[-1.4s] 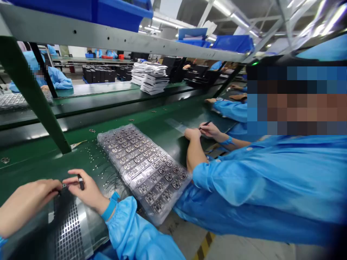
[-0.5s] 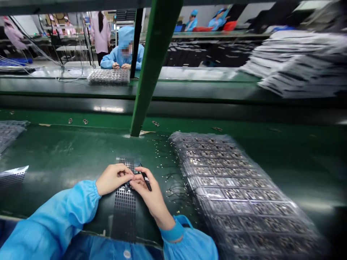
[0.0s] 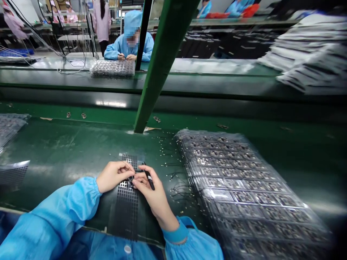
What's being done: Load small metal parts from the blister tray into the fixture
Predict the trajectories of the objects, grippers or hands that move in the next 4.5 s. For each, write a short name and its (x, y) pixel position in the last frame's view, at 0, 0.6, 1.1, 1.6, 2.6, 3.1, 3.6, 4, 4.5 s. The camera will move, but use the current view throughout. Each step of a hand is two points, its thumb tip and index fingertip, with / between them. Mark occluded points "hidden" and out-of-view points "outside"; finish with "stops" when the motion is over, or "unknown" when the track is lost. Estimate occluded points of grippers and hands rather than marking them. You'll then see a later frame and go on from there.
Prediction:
black tweezers: (149, 178) (151, 179) (160, 179) (158, 187) stops
small metal part: (133, 177) (134, 178) (129, 180) (133, 186) stops
left hand: (133, 172)/(134, 174) (134, 176)/(133, 178) (133, 175)/(130, 178) (136, 183)/(135, 186) (138, 184)/(135, 185) (137, 182)/(133, 184) (136, 181)/(133, 184) (137, 181)/(134, 184) (138, 184)/(134, 184)
right hand: (133, 179)/(139, 168) (134, 178)/(140, 169) (152, 173)/(146, 170) (146, 183)/(150, 187) (149, 182)/(154, 187) (147, 181)/(151, 185) stops

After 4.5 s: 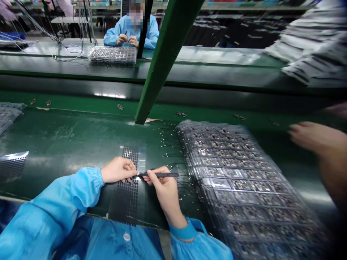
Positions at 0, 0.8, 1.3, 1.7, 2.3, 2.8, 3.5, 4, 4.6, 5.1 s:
black tweezers: (159, 175) (151, 168) (152, 170) (149, 172) (151, 170) (149, 170) (155, 164) (149, 166) (153, 163) (146, 168)
small metal part: (133, 177) (133, 171) (135, 174) (135, 175) (135, 175) (135, 175) (126, 140) (114, 121) (103, 102) (103, 102)
small metal part: (182, 114) (182, 114) (182, 114) (182, 114) (182, 114) (182, 114) (182, 114) hidden hidden (133, 170)
left hand: (139, 174)/(135, 174) (136, 166)/(133, 169) (134, 171)/(135, 172) (134, 173)/(135, 174) (133, 173)/(135, 173) (132, 173)/(135, 173) (128, 136)/(126, 136) (128, 107)/(128, 103) (132, 91)/(132, 94) (133, 167)/(128, 169)
right hand: (147, 170)/(152, 174) (136, 169)/(139, 161) (137, 170)/(140, 164) (137, 173)/(139, 166) (137, 173)/(140, 165) (137, 174)/(139, 165) (152, 160)/(144, 154) (139, 162)/(134, 159) (146, 158)/(137, 152) (132, 174)/(136, 161)

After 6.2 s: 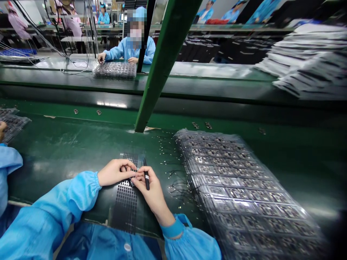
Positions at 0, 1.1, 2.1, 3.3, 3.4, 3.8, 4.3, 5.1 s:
black tweezers: (146, 177) (148, 177) (159, 189) stops
small metal part: (134, 175) (133, 179) (133, 189) stops
left hand: (136, 174)/(136, 171) (134, 174)/(134, 173) (135, 185)/(134, 188) (137, 183)/(133, 185) stops
right hand: (132, 178)/(138, 172) (135, 176)/(140, 173) (146, 183)/(151, 188) (149, 181)/(152, 186) (147, 181)/(151, 186) stops

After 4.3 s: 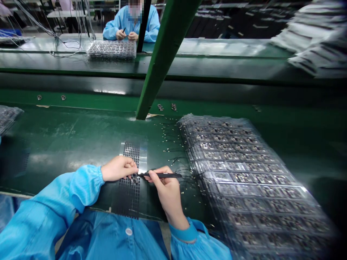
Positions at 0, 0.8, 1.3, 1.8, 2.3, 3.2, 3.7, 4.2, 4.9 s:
black tweezers: (161, 175) (161, 175) (163, 174) (152, 170) (153, 171) (153, 173) (157, 168) (150, 166) (145, 156)
small metal part: (134, 178) (135, 178) (132, 171) (135, 175) (135, 169) (133, 172) (120, 152) (91, 95) (91, 95)
left hand: (139, 171)/(135, 172) (138, 172)/(136, 173) (136, 166)/(133, 168) (136, 172)/(137, 173) (135, 171)/(136, 166) (134, 173)/(137, 166) (128, 146)/(128, 143) (107, 112)/(108, 109) (132, 104)/(131, 104)
right hand: (149, 170)/(152, 174) (149, 170)/(152, 174) (158, 167)/(152, 165) (138, 172)/(141, 166) (139, 172)/(144, 166) (139, 173)/(142, 166) (154, 163)/(146, 157) (139, 162)/(137, 160) (138, 151)/(133, 149)

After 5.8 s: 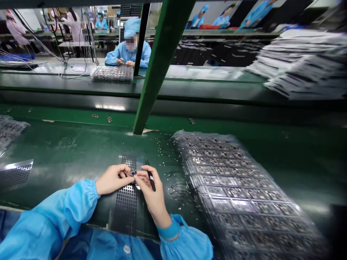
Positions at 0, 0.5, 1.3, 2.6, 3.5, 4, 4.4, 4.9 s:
black tweezers: (151, 178) (148, 179) (147, 179) (157, 193) (156, 189) stops
small metal part: (133, 175) (129, 178) (129, 181) (128, 187) (129, 189) stops
left hand: (135, 179)/(130, 178) (131, 171)/(133, 172) (131, 174)/(130, 177) (134, 186)/(134, 189) stops
right hand: (136, 176)/(141, 169) (133, 178)/(138, 171) (135, 175)/(137, 170) (144, 188)/(149, 194) (145, 184)/(148, 189) stops

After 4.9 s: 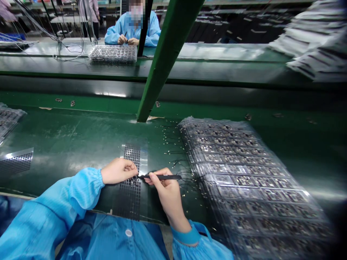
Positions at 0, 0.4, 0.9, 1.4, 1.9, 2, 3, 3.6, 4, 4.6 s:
black tweezers: (161, 177) (161, 177) (160, 177) (162, 176) (155, 172) (155, 173) (153, 174) (159, 172) (157, 174) (152, 167)
small metal part: (134, 178) (134, 178) (136, 178) (135, 175) (137, 177) (137, 177) (138, 177) (138, 174) (138, 176) (110, 106)
left hand: (137, 172)/(136, 176) (137, 172)/(136, 176) (139, 175)/(136, 176) (137, 170)/(136, 173) (138, 171)/(137, 174) (138, 171)/(137, 174) (139, 172)/(138, 176) (138, 168)/(137, 172) (139, 169)/(139, 172) (108, 102)/(108, 103)
right hand: (149, 172)/(153, 176) (149, 172)/(153, 176) (149, 172)/(153, 176) (156, 169)/(153, 171) (140, 173)/(143, 167) (140, 173)/(143, 167) (140, 175)/(143, 168) (142, 172)/(149, 166) (142, 172)/(147, 168) (153, 164)/(143, 156)

